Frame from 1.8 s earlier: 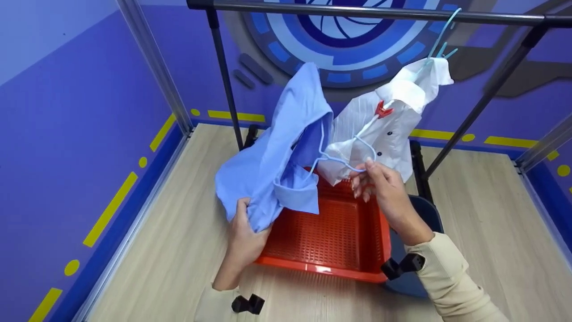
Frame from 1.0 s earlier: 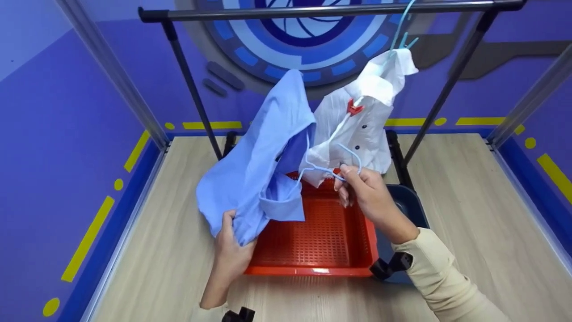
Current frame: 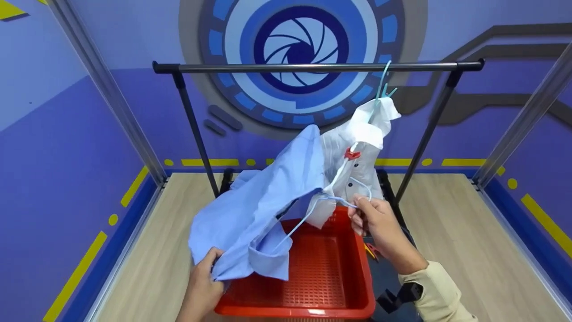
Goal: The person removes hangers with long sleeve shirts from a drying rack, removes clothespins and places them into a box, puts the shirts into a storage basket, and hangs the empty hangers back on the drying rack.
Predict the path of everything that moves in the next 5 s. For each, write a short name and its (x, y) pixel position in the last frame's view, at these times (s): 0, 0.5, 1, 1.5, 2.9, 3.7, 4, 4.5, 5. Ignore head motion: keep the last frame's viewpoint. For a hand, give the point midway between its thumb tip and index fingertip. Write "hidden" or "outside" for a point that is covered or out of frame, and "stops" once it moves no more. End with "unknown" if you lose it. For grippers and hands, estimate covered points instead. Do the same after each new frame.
light blue wire hanger: (320, 197) (314, 199) (315, 195) (314, 197) (312, 200) (318, 205) (316, 205) (313, 207) (294, 220)
left hand: (225, 271) (217, 268) (254, 253) (285, 246) (249, 245) (254, 247) (262, 256) (262, 265) (252, 246)
right hand: (355, 209) (350, 209) (345, 209) (343, 212) (351, 212) (360, 209) (359, 210) (349, 211) (321, 232)

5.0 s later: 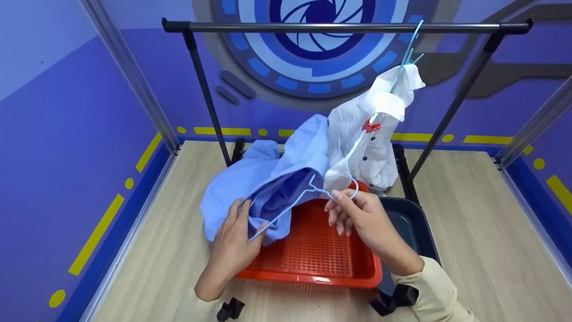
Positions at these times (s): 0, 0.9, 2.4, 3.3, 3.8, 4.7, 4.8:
light blue long-sleeve shirt: (264, 181) (264, 185) (269, 187) (269, 192) stops
light blue wire hanger: (306, 191) (291, 205) (269, 221) (216, 222) (236, 172) (257, 124) (256, 117)
left hand: (263, 215) (251, 227) (238, 237) (194, 246) (209, 217) (231, 192) (233, 186)
right hand: (334, 204) (331, 190) (327, 181) (332, 183) (329, 187) (328, 193) (328, 194)

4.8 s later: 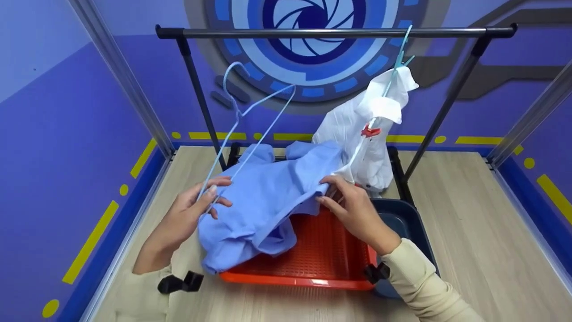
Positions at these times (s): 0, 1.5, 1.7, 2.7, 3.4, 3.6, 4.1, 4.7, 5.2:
light blue long-sleeve shirt: (266, 197) (264, 197) (264, 197) (266, 198) (269, 189) (265, 187) (265, 184) (263, 180) (254, 183)
light blue wire hanger: (250, 121) (257, 92) (256, 87) (259, 95) stops
left hand: (227, 189) (240, 141) (240, 138) (247, 148) (269, 210) (279, 224) (278, 217) (274, 196) (285, 196)
right hand: (323, 196) (320, 204) (320, 204) (328, 200) (331, 196) (331, 195) (333, 195) (328, 204) (309, 212)

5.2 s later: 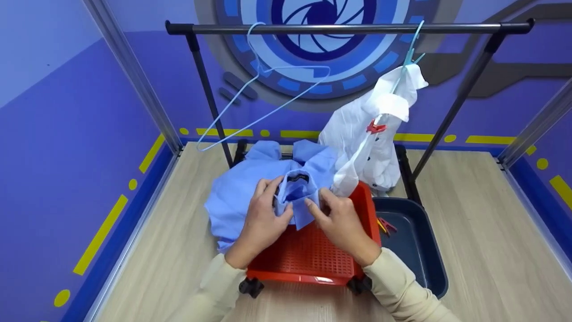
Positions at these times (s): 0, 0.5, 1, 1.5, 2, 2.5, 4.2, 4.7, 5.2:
light blue long-sleeve shirt: (261, 179) (259, 182) (258, 182) (256, 183) (258, 183) (257, 182) (269, 171) (278, 172) (284, 164)
left hand: (292, 193) (292, 188) (297, 196) (295, 192) (301, 192) (303, 188) (333, 177) (329, 194) (291, 183)
right hand: (316, 209) (302, 213) (311, 206) (307, 209) (297, 208) (291, 207) unknown

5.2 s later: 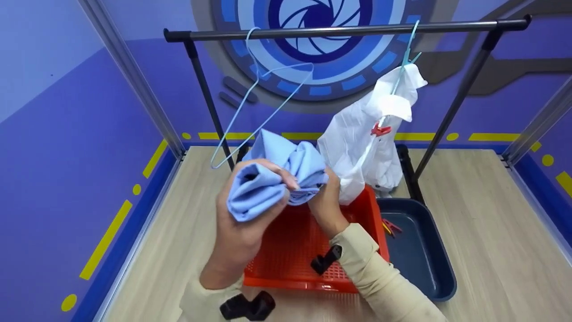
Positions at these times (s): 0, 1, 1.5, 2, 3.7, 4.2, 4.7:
light blue long-sleeve shirt: (282, 166) (259, 167) (277, 168) (281, 169) hidden (241, 157) (232, 158)
left hand: (288, 186) (211, 159) (246, 182) (258, 181) unknown
right hand: (307, 174) (313, 169) (323, 164) (318, 166) (308, 169) (303, 177) (293, 188)

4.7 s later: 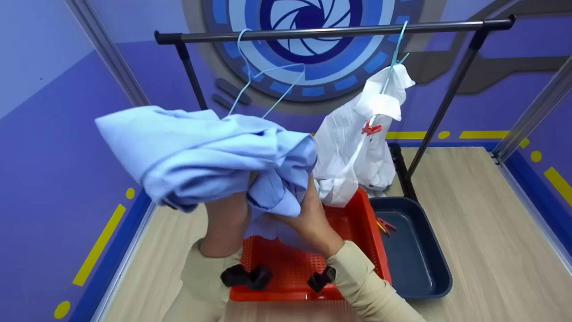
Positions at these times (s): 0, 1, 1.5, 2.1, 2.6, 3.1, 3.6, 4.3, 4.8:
light blue long-sleeve shirt: (223, 159) (278, 198) (294, 230) (301, 241) (302, 234) stops
red plastic basket: (306, 258) (306, 258) (306, 258) (306, 258) (306, 258) (305, 243) (304, 234) stops
left hand: (258, 152) (257, 199) (269, 226) (271, 248) (270, 242) (276, 270) (272, 261) (272, 256) (275, 250)
right hand: (287, 188) (343, 195) (339, 224) (341, 230) (347, 238) (353, 246) (351, 247) (352, 241) (352, 232)

